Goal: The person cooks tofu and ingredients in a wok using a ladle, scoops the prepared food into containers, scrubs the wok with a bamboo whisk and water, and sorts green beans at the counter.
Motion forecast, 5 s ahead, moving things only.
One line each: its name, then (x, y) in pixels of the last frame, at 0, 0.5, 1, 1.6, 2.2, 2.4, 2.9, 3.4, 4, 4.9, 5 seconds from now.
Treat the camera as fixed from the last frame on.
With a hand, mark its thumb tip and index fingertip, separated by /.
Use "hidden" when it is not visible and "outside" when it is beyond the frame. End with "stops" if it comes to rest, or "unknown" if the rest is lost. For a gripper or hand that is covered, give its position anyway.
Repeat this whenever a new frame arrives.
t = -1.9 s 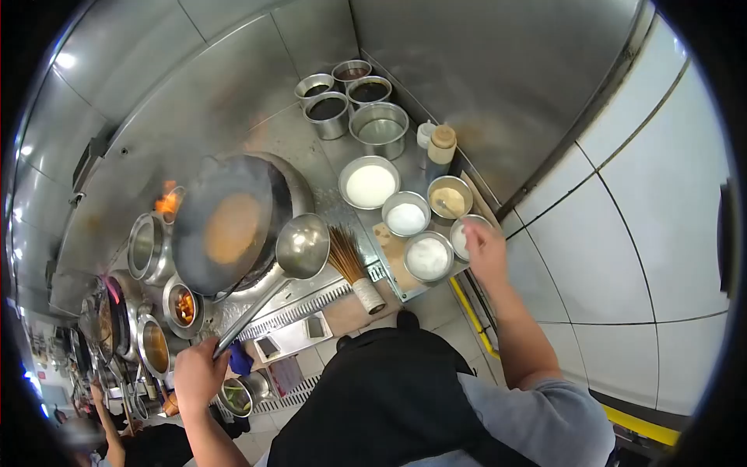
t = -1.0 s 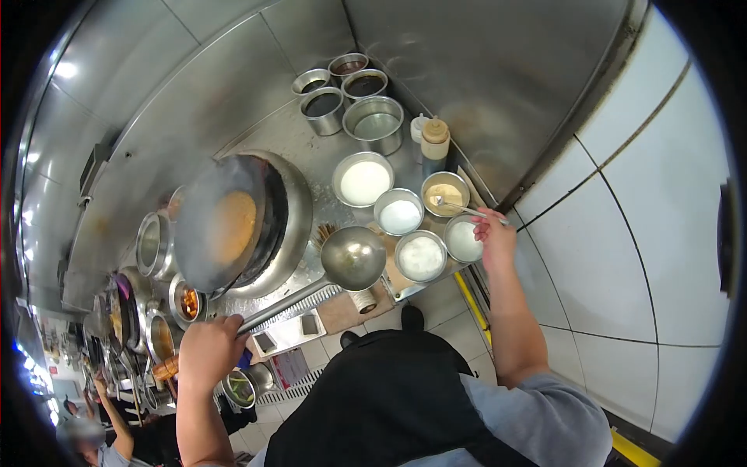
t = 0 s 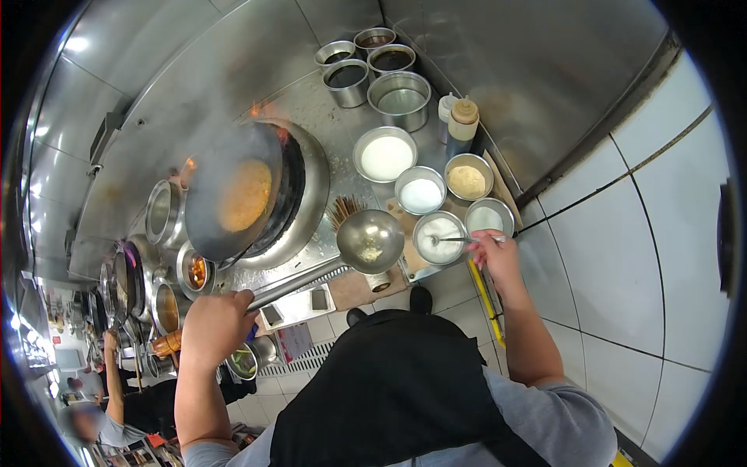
steel ladle with wooden handle: (370, 242) (396, 243) (392, 241) (401, 238) (294, 205) (269, 191) (253, 185) (269, 151) (286, 132) (281, 190) (277, 196)
small metal seasoning spoon: (460, 239) (504, 220) (501, 233) (449, 188) (422, 194) stops
squeeze bottle with tan cap: (462, 127) (462, 127) (462, 127) (462, 127) (456, 111) (381, 96) (345, 91) (361, 108) (447, 102) (457, 133) (457, 133)
squeeze bottle with white cap: (446, 116) (446, 116) (446, 116) (446, 116) (446, 116) (446, 116) (446, 116) (446, 116) (446, 116) (440, 119) (431, 103)
left hand: (253, 315)/(243, 306) (270, 309)/(260, 301) (265, 308)/(254, 301) (274, 303)/(264, 296) (221, 303)/(212, 301) (207, 284)/(199, 279) (202, 271)/(194, 266) (204, 252)/(197, 246) (210, 246)/(203, 241) (232, 288)/(226, 285) (231, 292)/(225, 289)
right hand: (481, 233)/(472, 236) (519, 225)/(511, 224) (522, 233)/(513, 233) (467, 188)/(464, 188) (440, 113)/(461, 90) (373, 108)/(349, 69) (331, 114)/(300, 113) (371, 129)/(343, 87) (437, 104)/(452, 71) (444, 111)/(441, 96) (442, 96)/(438, 79)

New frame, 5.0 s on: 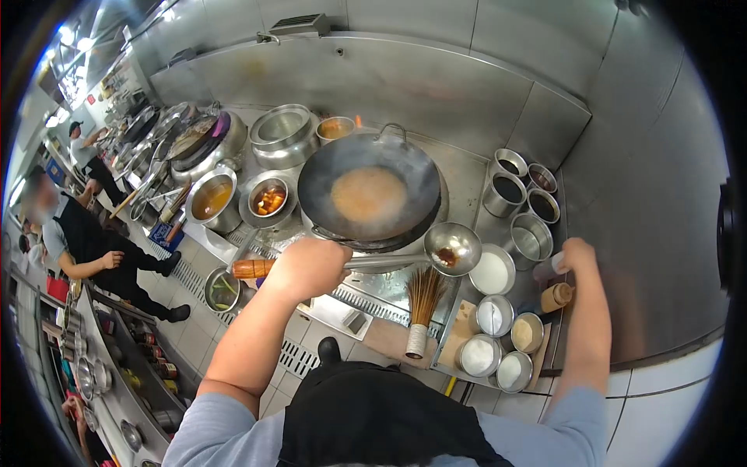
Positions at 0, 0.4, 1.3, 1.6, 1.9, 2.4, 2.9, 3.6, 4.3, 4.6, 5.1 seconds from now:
steel ladle with wooden handle: (452, 249) (443, 227) (439, 203) (418, 189) (371, 182) (379, 171) (387, 157) (336, 172) (365, 179) (364, 160) (193, 212)
squeeze bottle with white cap: (552, 267) (535, 213) (491, 236) (545, 238) (545, 265) (538, 283) stops
left hand: (343, 271)/(336, 262) (335, 254)/(331, 243) (321, 243)/(317, 233) (303, 248)/(299, 234) (279, 242)/(273, 230) (366, 242)/(367, 252) (385, 258)/(393, 250) (246, 288)/(256, 287) (250, 299)/(259, 297) (254, 304)/(262, 303) (232, 333)/(236, 332)
right hand: (562, 269)/(567, 256) (523, 221)/(536, 201) (476, 242)/(486, 216) (535, 234)/(553, 221) (540, 259)/(561, 249) (461, 255)/(474, 243) (420, 243)/(428, 243) (341, 254)/(338, 252) (390, 308)/(402, 283) (383, 287)/(388, 266) (252, 286)/(249, 280)

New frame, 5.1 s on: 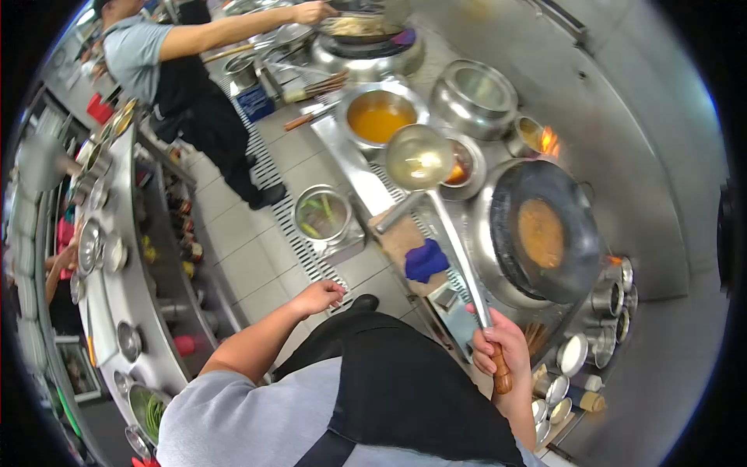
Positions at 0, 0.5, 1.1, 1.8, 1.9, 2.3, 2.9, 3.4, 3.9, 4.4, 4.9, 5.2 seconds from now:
steel ladle with wooden handle: (419, 159) (320, 207) (315, 202) (512, 156) (557, 180) (593, 237) (564, 229) (570, 259) (568, 262) (562, 261) (563, 273) (563, 276)
small steel bowl: (458, 163) (458, 163) (458, 163) (458, 163) (458, 163) (458, 163) (458, 163) (446, 169) (455, 156) (453, 136) (171, 247) (134, 306)
left hand: (341, 294)/(342, 293) (281, 339)/(280, 338) (273, 332)/(271, 331) (336, 257)/(337, 260) (356, 237)/(357, 240) (397, 223)/(387, 222) (411, 220)/(407, 220) (420, 172)/(417, 175) (452, 147)/(451, 148) (432, 125)/(432, 121) (172, 268)/(181, 271) (143, 318)/(148, 317)
right hand: (489, 328)/(472, 306) (347, 266)/(348, 265) (353, 264)/(352, 262) (513, 320)/(503, 293) (529, 323)/(525, 299) (544, 305)/(546, 298) (538, 333)/(543, 315) (523, 367)/(536, 353) (513, 366)/(529, 355) (509, 366)/(522, 353) (505, 356)/(516, 343) (506, 359)/(517, 346)

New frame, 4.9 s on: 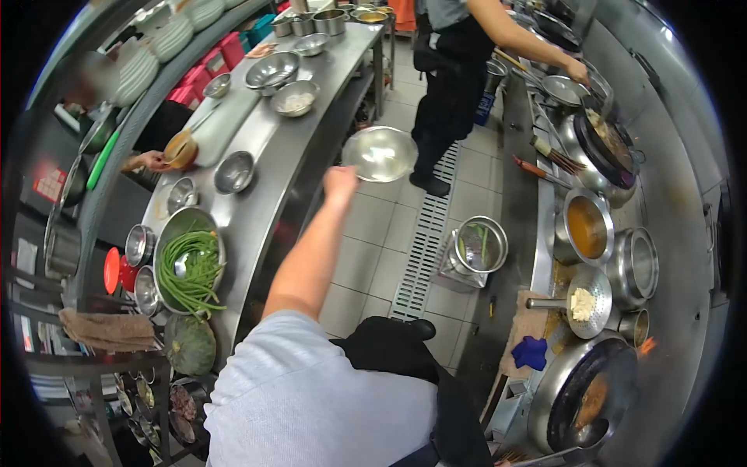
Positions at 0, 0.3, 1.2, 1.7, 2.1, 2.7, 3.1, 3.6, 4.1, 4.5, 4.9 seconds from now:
steel ladle with wooden handle: (592, 433) (590, 435) (635, 410) (668, 278) (673, 292) outside outside outside outside outside outside
small steel bowl: (381, 154) (280, 155) hidden hidden hidden hidden hidden hidden hidden hidden hidden
left hand: (353, 167)/(357, 178) (269, 170)/(273, 174) (456, 306)/(455, 309) (446, 284)/(440, 283) (440, 277)/(436, 276) (502, 401)/(497, 390) outside outside outside outside outside
right hand: (509, 459)/(521, 456) (507, 461)/(519, 459) (553, 465)/(560, 457) (638, 304)/(636, 309) (656, 317)/(656, 321) outside outside outside outside outside outside

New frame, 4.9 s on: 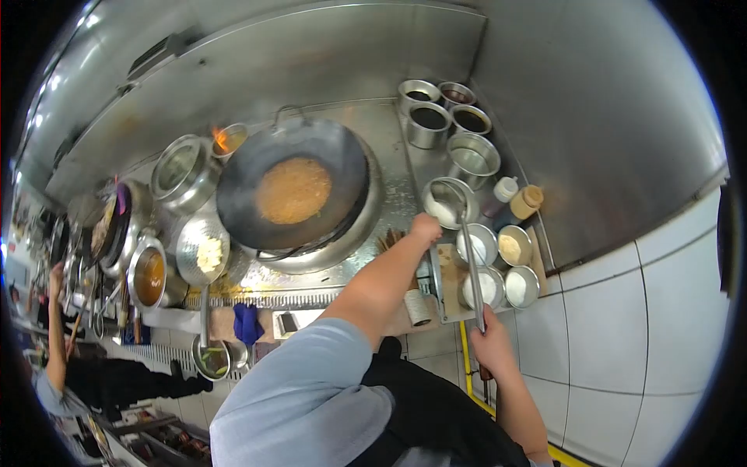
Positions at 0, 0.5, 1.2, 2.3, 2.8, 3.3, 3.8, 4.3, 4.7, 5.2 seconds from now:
steel ladle with wooden handle: (448, 197) (455, 192) (454, 200) (452, 195) (447, 198) (461, 195) (465, 191) (453, 201) (453, 202) (446, 179)
left hand: (438, 223)/(439, 230) (434, 219)/(437, 227) (432, 221)/(436, 225) (432, 216)/(435, 221) (432, 215)/(434, 222) (431, 213)/(434, 224) (417, 253)/(416, 259) (357, 286)/(356, 287) (331, 306)/(330, 306) (250, 316)/(244, 313)
right hand: (477, 328)/(484, 302) (481, 321)/(492, 296) (483, 334)/(493, 306) (480, 333)/(489, 308) (476, 325)/(483, 298) (479, 319)/(475, 306) (485, 322)/(489, 299) (480, 322)/(475, 305) (483, 313)/(482, 308) (495, 298)/(488, 289)

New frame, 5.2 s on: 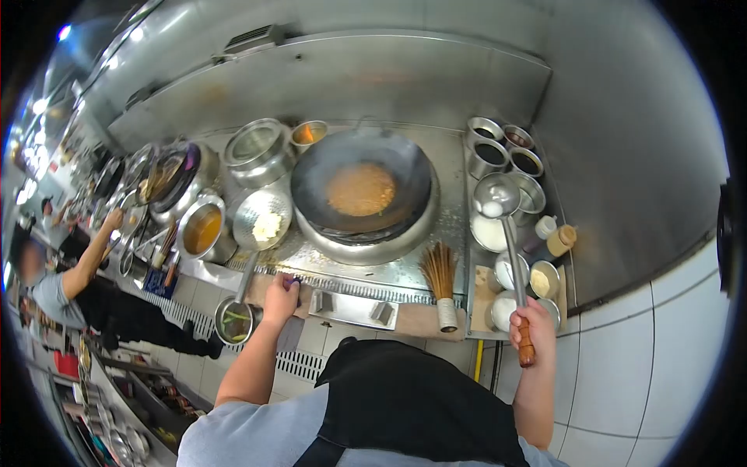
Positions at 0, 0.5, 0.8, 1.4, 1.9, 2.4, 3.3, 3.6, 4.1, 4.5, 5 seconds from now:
steel ladle with wooden handle: (496, 197) (376, 165) (338, 178) (341, 170) (325, 175) (337, 178) (369, 150) (329, 179) (345, 153) (234, 138) (226, 140)
tofu cubes: (267, 228) (267, 228) (270, 227) (267, 230) (269, 230) (259, 218) (264, 228) (261, 231) (263, 236) (267, 240) (265, 243)
perforated steel strainer with handle: (263, 221) (261, 220) (265, 221) (259, 223) (262, 223) (250, 210) (259, 220) (254, 223) (257, 228) (259, 234) (257, 237)
left hand: (296, 282)/(290, 279) (237, 273)/(232, 272) (242, 287)/(240, 293) (243, 273)/(250, 287) (249, 270)/(255, 278) (237, 272)/(241, 271) (244, 296)/(247, 291) (239, 303)/(243, 299) (243, 302)/(248, 300) (248, 305)/(251, 303) (247, 314)/(252, 310)
right hand: (520, 307)/(515, 299) (414, 250)/(412, 246) (389, 268)/(384, 262) (371, 250)/(373, 245) (363, 262)/(367, 247) (379, 262)/(380, 256) (393, 229)/(397, 217) (392, 259)/(389, 242) (368, 251)/(370, 245) (279, 185)/(280, 184) (246, 162)/(248, 165)

